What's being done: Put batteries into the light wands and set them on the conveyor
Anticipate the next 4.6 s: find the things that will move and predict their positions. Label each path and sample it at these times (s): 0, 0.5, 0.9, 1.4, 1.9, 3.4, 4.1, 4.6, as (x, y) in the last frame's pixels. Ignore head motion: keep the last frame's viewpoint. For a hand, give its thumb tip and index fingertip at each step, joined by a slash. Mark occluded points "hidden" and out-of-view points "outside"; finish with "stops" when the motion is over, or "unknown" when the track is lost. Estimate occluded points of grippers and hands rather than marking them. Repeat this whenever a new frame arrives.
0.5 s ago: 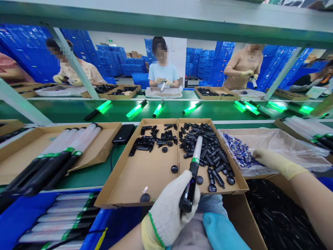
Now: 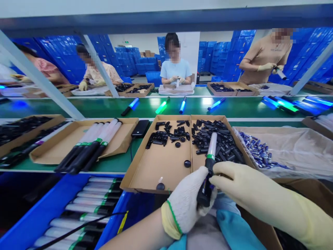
light wand with black handle: (209, 169) (188, 162) (134, 158) (160, 160) (170, 159) (129, 171) (152, 162) (167, 156)
blue battery: hidden (177, 187) (128, 178) (154, 184) hidden (120, 203) hidden hidden
black battery cover: hidden hidden hidden (171, 173) (161, 201) hidden hidden hidden
black battery cover: hidden hidden hidden hidden hidden (161, 158) (150, 192) (156, 194)
left hand: (205, 170)/(208, 171) (174, 167)/(183, 170) (125, 164)/(133, 171) (150, 168)/(157, 176) (159, 180)/(164, 181) (117, 180)/(129, 194) unknown
right hand: (219, 182)/(212, 190) (197, 191)/(177, 183) (165, 147)/(163, 151) (171, 163)/(168, 158) (168, 189)/(165, 183) (159, 156)/(155, 152) (154, 188)/(149, 176) (162, 183)/(156, 164)

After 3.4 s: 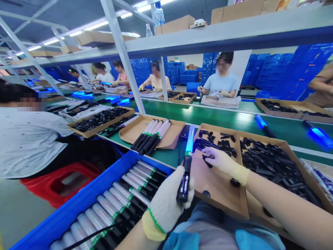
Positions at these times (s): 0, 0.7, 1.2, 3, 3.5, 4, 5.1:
light wand with black handle: (187, 162) (205, 162) (219, 161) hidden (260, 124) stops
light wand with black handle: (159, 138) (159, 138) (159, 138) (159, 138) (177, 146) (211, 161) hidden
black battery cover: (208, 161) (214, 187) (217, 192) hidden hidden hidden hidden
right hand: (207, 158)/(202, 154) (219, 185)/(212, 173) (224, 184)/(220, 165) unknown

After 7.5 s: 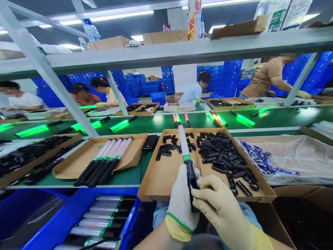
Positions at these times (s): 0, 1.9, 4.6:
light wand with black handle: (188, 165) hidden (135, 183)
right hand: (197, 197)/(192, 197) (227, 197)/(207, 189) unknown

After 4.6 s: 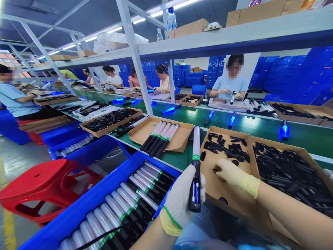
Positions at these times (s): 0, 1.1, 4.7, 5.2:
light wand with black handle: (167, 140) (167, 140) (166, 143) (182, 141)
left hand: (193, 167)/(200, 175) (201, 167)/(205, 173) (168, 146)/(167, 147) (188, 146)/(186, 140)

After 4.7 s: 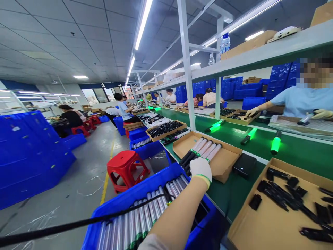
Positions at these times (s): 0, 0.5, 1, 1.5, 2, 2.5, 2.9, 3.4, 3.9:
light wand with black handle: (206, 161) (229, 169) hidden hidden hidden hidden hidden hidden hidden
left hand: (208, 166)/(207, 166) (234, 175)/(232, 166) unknown

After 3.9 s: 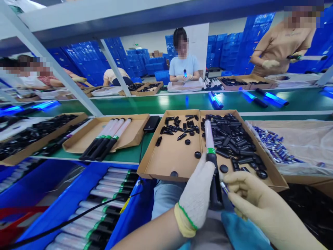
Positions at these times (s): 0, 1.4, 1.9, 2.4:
light wand with black handle: (212, 160) (195, 153) (202, 157) (193, 155)
blue battery: (224, 188) (192, 169) hidden hidden
blue battery: hidden hidden (211, 182) (197, 184)
left hand: (193, 162)/(202, 159) (192, 153)/(199, 156) (196, 165)/(198, 160) (190, 161)/(193, 156)
right hand: (226, 189)/(222, 181) (283, 147)/(283, 147) (213, 181)/(214, 177) (242, 158)/(234, 151)

